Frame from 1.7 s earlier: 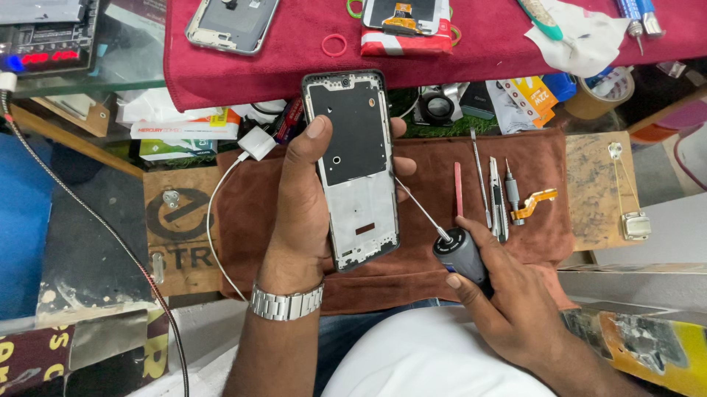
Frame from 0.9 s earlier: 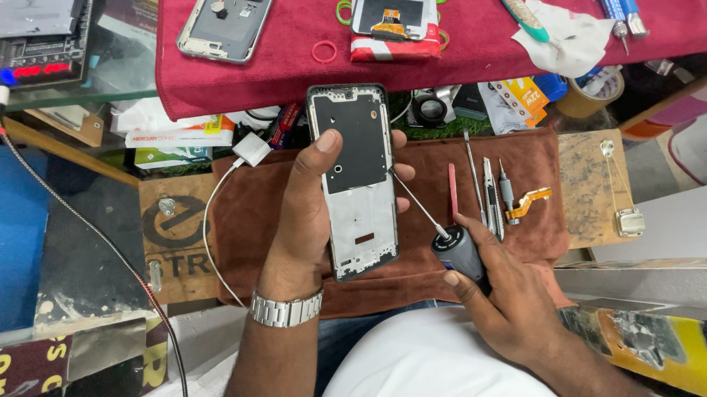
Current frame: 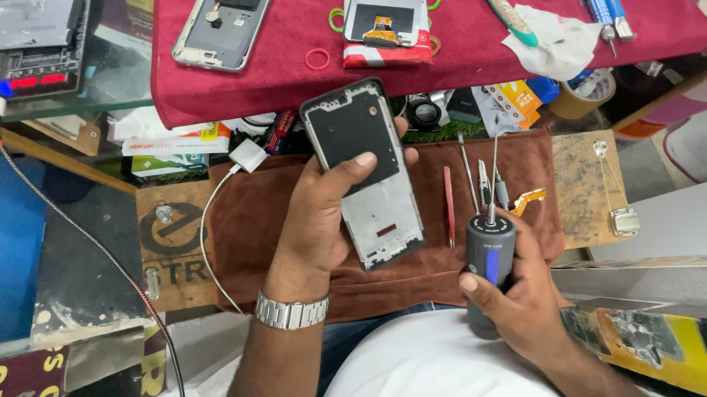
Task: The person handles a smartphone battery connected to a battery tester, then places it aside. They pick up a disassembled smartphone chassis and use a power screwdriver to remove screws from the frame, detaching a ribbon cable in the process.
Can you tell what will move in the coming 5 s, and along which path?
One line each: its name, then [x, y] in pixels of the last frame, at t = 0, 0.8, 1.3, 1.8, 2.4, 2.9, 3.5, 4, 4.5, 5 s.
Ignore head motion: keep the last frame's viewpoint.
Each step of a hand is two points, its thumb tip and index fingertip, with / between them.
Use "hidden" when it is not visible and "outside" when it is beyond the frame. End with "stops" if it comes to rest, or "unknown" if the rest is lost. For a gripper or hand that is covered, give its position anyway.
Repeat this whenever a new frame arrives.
black and silver phone frame: [365, 176] [416, 199] [431, 195] [368, 180] [369, 188] [372, 191] [373, 194] [375, 195] [380, 199] [377, 203]
gray power screwdriver: [488, 265] [500, 263] [498, 263] [464, 263] [455, 267] [457, 266] [458, 266] [459, 264] [462, 260] [461, 259]
left hand: [371, 158]/[382, 116] [440, 196]/[436, 164] [399, 170]/[461, 155] [326, 140]/[394, 130] [331, 151]/[395, 146] [336, 152]/[398, 152] [348, 157]/[401, 152] [351, 161]/[401, 150] [366, 160]/[407, 155] [371, 170]/[403, 145]
right hand: [468, 276]/[491, 215] [461, 271]/[506, 216] [463, 270]/[502, 214] [447, 290]/[465, 225] [440, 299]/[453, 227] [439, 292]/[453, 220] [441, 290]/[458, 222] [443, 286]/[461, 219] [446, 282]/[466, 218] [444, 280]/[467, 216]

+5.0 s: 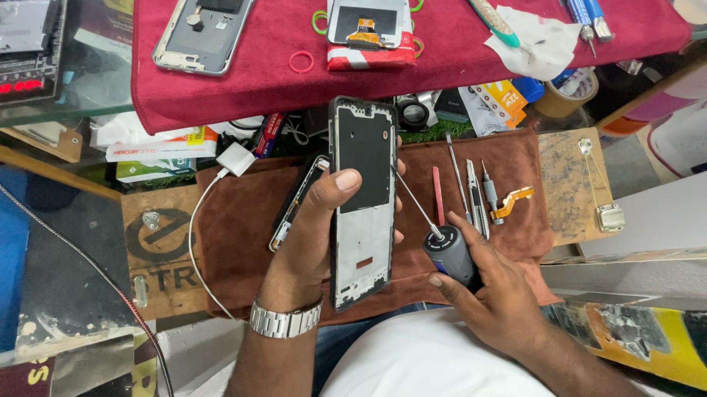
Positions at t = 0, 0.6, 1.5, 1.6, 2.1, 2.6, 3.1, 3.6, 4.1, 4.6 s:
black and silver phone frame: [363, 204] [351, 200] [360, 205] [356, 202] [362, 211] [360, 213] [363, 217] [370, 222] [381, 222] [403, 214]
gray power screwdriver: [451, 257] [456, 261] [453, 263] [457, 262] [452, 263] [453, 264] [456, 261] [475, 264] [433, 233] [442, 237]
left hand: [355, 172]/[389, 146] [322, 162]/[380, 137] [341, 173]/[390, 148] [335, 170]/[387, 142] [363, 192]/[392, 143] [354, 188]/[395, 140] [358, 194]/[401, 149] [368, 201]/[405, 149] [369, 195]/[412, 140] [414, 192]/[428, 158]
right hand: [435, 279]/[455, 215] [440, 284]/[456, 222] [438, 286]/[453, 223] [443, 286]/[457, 222] [437, 285]/[450, 220] [440, 287]/[450, 222] [442, 282]/[455, 220] [464, 270]/[471, 215] [418, 243]/[428, 195] [430, 197]/[430, 179]

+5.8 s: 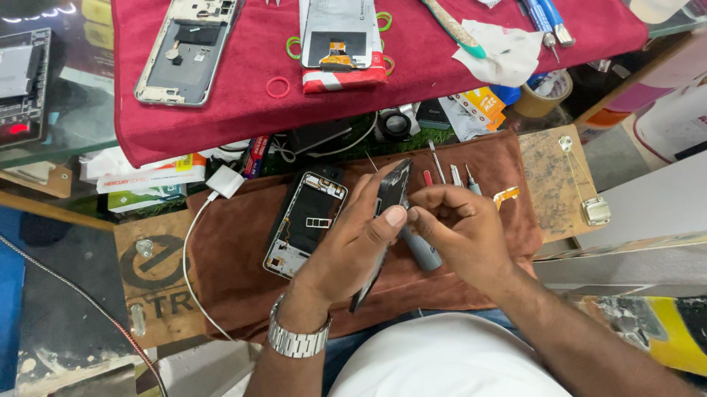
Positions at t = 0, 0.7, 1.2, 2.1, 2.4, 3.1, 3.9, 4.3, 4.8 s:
black and silver phone frame: [381, 232] [409, 221] [362, 243] [325, 237] [302, 225] [307, 227] [311, 226] [310, 229] [304, 230]
gray power screwdriver: [420, 245] [420, 245] [420, 245] [428, 237] [447, 276] [449, 282] [422, 282] [418, 283] [413, 285]
left hand: [398, 212]/[405, 167] [426, 227]/[427, 170] [355, 200]/[398, 198] [266, 170]/[352, 133] [246, 165]/[327, 137] [250, 166]/[338, 136] [264, 168]/[344, 139] [263, 171]/[346, 140] [256, 174]/[334, 139]
right hand: [414, 212]/[410, 205] [422, 213]/[434, 216] [478, 182]/[489, 183] [433, 220]/[422, 205] [489, 232]/[438, 218] [445, 288]/[454, 240] [440, 310]/[433, 237] [434, 311]/[426, 239] [435, 311]/[419, 242]

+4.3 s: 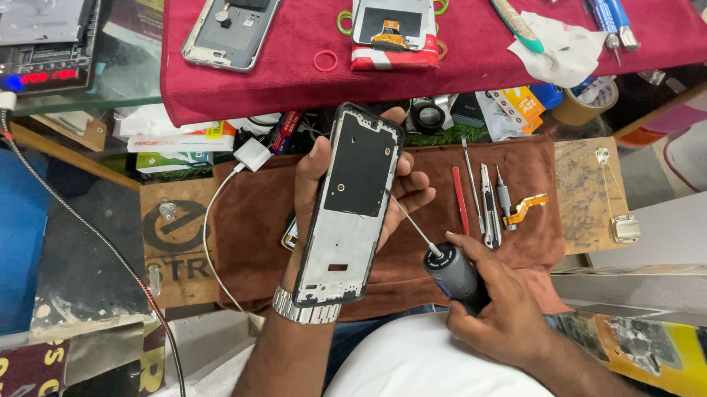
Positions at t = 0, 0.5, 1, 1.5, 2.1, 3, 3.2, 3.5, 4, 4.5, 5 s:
black and silver phone frame: [349, 207] [343, 208] [347, 211] [349, 212] [355, 214] [364, 221] [363, 223] [359, 226] [339, 234] [332, 242] [326, 241]
gray power screwdriver: [455, 276] [448, 277] [451, 277] [452, 274] [460, 266] [474, 258] [476, 256] [479, 254] [499, 242] [509, 233] [499, 239]
left hand: [312, 141]/[396, 120] [305, 144]/[384, 119] [313, 146]/[390, 121] [317, 146]/[394, 128] [333, 150]/[408, 126] [347, 156]/[426, 138] [349, 154]/[423, 138] [351, 155]/[425, 149] [334, 140]/[412, 168] [351, 151]/[426, 184] [348, 150]/[419, 181]
right hand: [454, 308]/[456, 234] [455, 308]/[447, 237] [456, 309]/[454, 236] [455, 305]/[452, 232] [458, 295]/[462, 221] [466, 286]/[474, 214] [468, 283]/[477, 214] [468, 280]/[478, 213] [486, 269]/[494, 207] [498, 259]/[509, 202] [499, 262]/[504, 206]

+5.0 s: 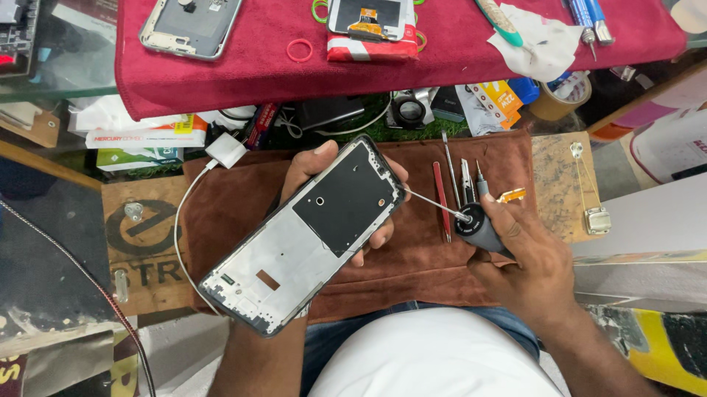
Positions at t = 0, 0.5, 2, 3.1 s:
gray power screwdriver: [483, 229] [484, 229] [489, 235] [504, 226]
right hand: [482, 252]/[486, 195] [482, 253]/[487, 196] [490, 259]/[491, 204] [506, 245]/[500, 203]

